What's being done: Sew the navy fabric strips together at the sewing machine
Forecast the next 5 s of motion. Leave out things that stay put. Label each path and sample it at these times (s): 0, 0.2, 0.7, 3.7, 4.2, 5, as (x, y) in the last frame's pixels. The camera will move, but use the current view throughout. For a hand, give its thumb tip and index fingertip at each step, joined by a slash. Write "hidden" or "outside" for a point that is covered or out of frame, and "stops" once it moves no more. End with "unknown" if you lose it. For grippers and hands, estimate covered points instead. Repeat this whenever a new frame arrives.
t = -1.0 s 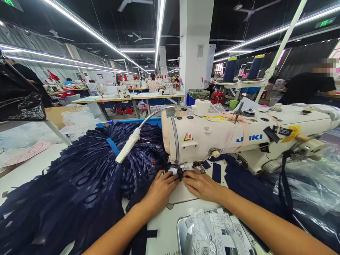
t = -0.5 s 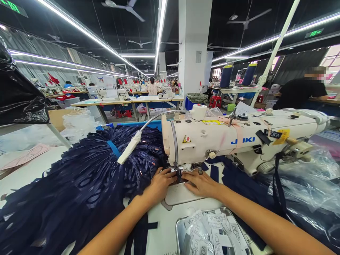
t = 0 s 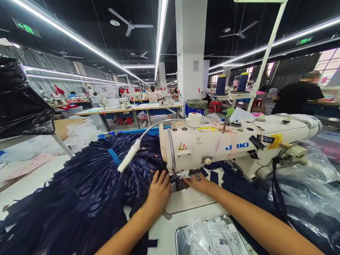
navy fabric strip: hidden hidden hidden (188, 218) (183, 195) (181, 197)
left hand: (168, 186)/(171, 184) (167, 186)/(173, 179) (168, 184)/(174, 180) (180, 215)/(179, 226) (173, 201)/(182, 204) (174, 214)/(183, 206)
right hand: (183, 179)/(182, 181) (185, 181)/(184, 183) (183, 183)/(181, 183) (224, 171)/(221, 173) (193, 186)/(191, 187) (185, 188)/(184, 193)

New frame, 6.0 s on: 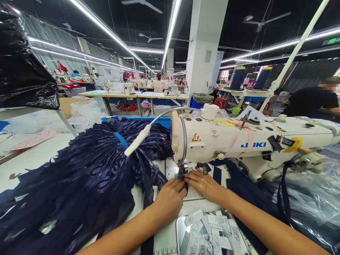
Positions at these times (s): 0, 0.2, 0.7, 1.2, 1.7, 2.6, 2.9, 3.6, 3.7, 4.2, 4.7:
navy fabric strip: (184, 183) (184, 180) (184, 177) (184, 176) (182, 173) (181, 174) stops
left hand: (180, 196)/(186, 191) (181, 194)/(186, 189) (181, 189)/(186, 185) (182, 186)/(188, 182) (175, 181)/(181, 179) (169, 185)/(181, 181) (168, 184)/(181, 181) (172, 176)/(176, 176) (169, 176)/(173, 173) (168, 172)/(176, 169) (169, 169)/(178, 168)
right hand: (191, 183)/(184, 183) (192, 179)/(183, 179) (194, 178)/(183, 175) (191, 177)/(183, 173) (188, 182)/(182, 180) (188, 183)/(183, 182) (187, 183)/(182, 180) (184, 168)/(181, 168) (187, 170)/(184, 173) (186, 174)/(184, 175) (188, 174)/(184, 173)

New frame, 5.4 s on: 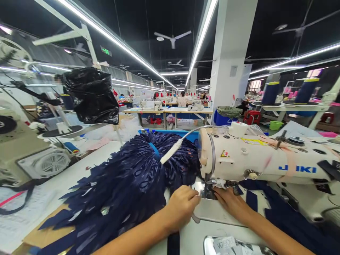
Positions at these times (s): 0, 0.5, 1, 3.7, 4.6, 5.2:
navy fabric strip: hidden (179, 199) (210, 198) (205, 196) (209, 200) (208, 197)
left hand: (193, 198)/(197, 199) (190, 230)/(183, 236) (206, 200)/(208, 210) (205, 216)/(206, 212) (204, 214)/(211, 212) (203, 210)/(207, 213)
right hand: (216, 192)/(210, 188) (222, 202)/(216, 203) (264, 186)/(264, 192) (254, 199)/(255, 207) (223, 193)/(221, 194) (218, 200)/(219, 203)

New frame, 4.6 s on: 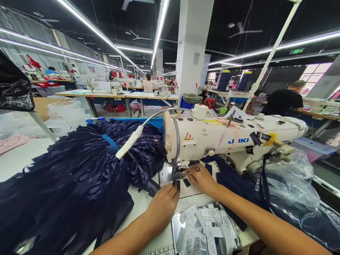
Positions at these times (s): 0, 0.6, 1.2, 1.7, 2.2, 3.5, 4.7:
navy fabric strip: (176, 185) (175, 182) (178, 181) (177, 179) (177, 182) (177, 176) (175, 173)
left hand: (172, 199)/(177, 195) (170, 196)/(175, 197) (175, 198)/(180, 195) (174, 199)/(179, 196) (174, 197)/(179, 193) (175, 185)/(179, 181) (167, 188)/(177, 182)
right hand: (188, 175)/(186, 176) (184, 182)/(184, 185) (184, 178)/(181, 182) (182, 178)/(182, 183) (184, 183)/(177, 183) (186, 175)/(176, 173) (182, 182)/(177, 182)

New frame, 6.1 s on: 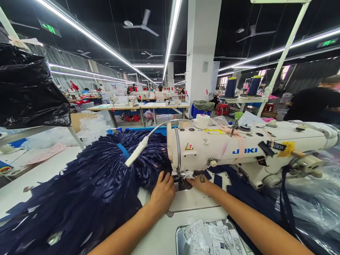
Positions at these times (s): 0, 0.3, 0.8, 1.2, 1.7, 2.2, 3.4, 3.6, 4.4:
navy fabric strip: hidden hidden hidden hidden hidden (116, 223) (154, 194) (155, 190) (182, 192)
left hand: (173, 187)/(174, 186) (171, 184)/(176, 179) (172, 183)/(175, 180) (172, 180)/(175, 181) (174, 178)/(177, 178) (112, 201)/(128, 188) (157, 212)/(165, 216) (176, 213)/(174, 224) (177, 208)/(186, 205)
right hand: (185, 177)/(182, 177) (188, 180)/(187, 181) (187, 184)/(186, 183) (187, 184)/(186, 183) (188, 183)/(185, 181) (177, 211)/(169, 197) (172, 200)/(169, 193) (203, 187)/(205, 188) (195, 192)/(196, 192)

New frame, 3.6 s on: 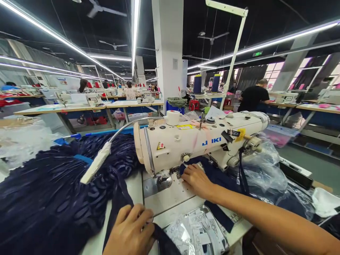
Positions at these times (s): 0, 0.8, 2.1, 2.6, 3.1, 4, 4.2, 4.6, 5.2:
navy fabric strip: (127, 205) (161, 197) (161, 190) (161, 190) (162, 191) (161, 191) (162, 189) (162, 187) (163, 186)
left hand: (154, 224)/(153, 237) (156, 215)/(166, 209) (152, 219)/(162, 217) (152, 220)/(162, 214) (152, 220)/(163, 215) (158, 215)/(165, 205) (160, 212)/(167, 202) (160, 208)/(167, 198) (160, 203)/(167, 194)
right hand: (181, 184)/(183, 185) (174, 192)/(176, 191) (167, 190)/(166, 194) (166, 190)/(166, 193) (166, 189)/(166, 193) (169, 194)/(163, 195) (170, 190)/(163, 191) (172, 188)/(163, 188) (173, 186)/(163, 184)

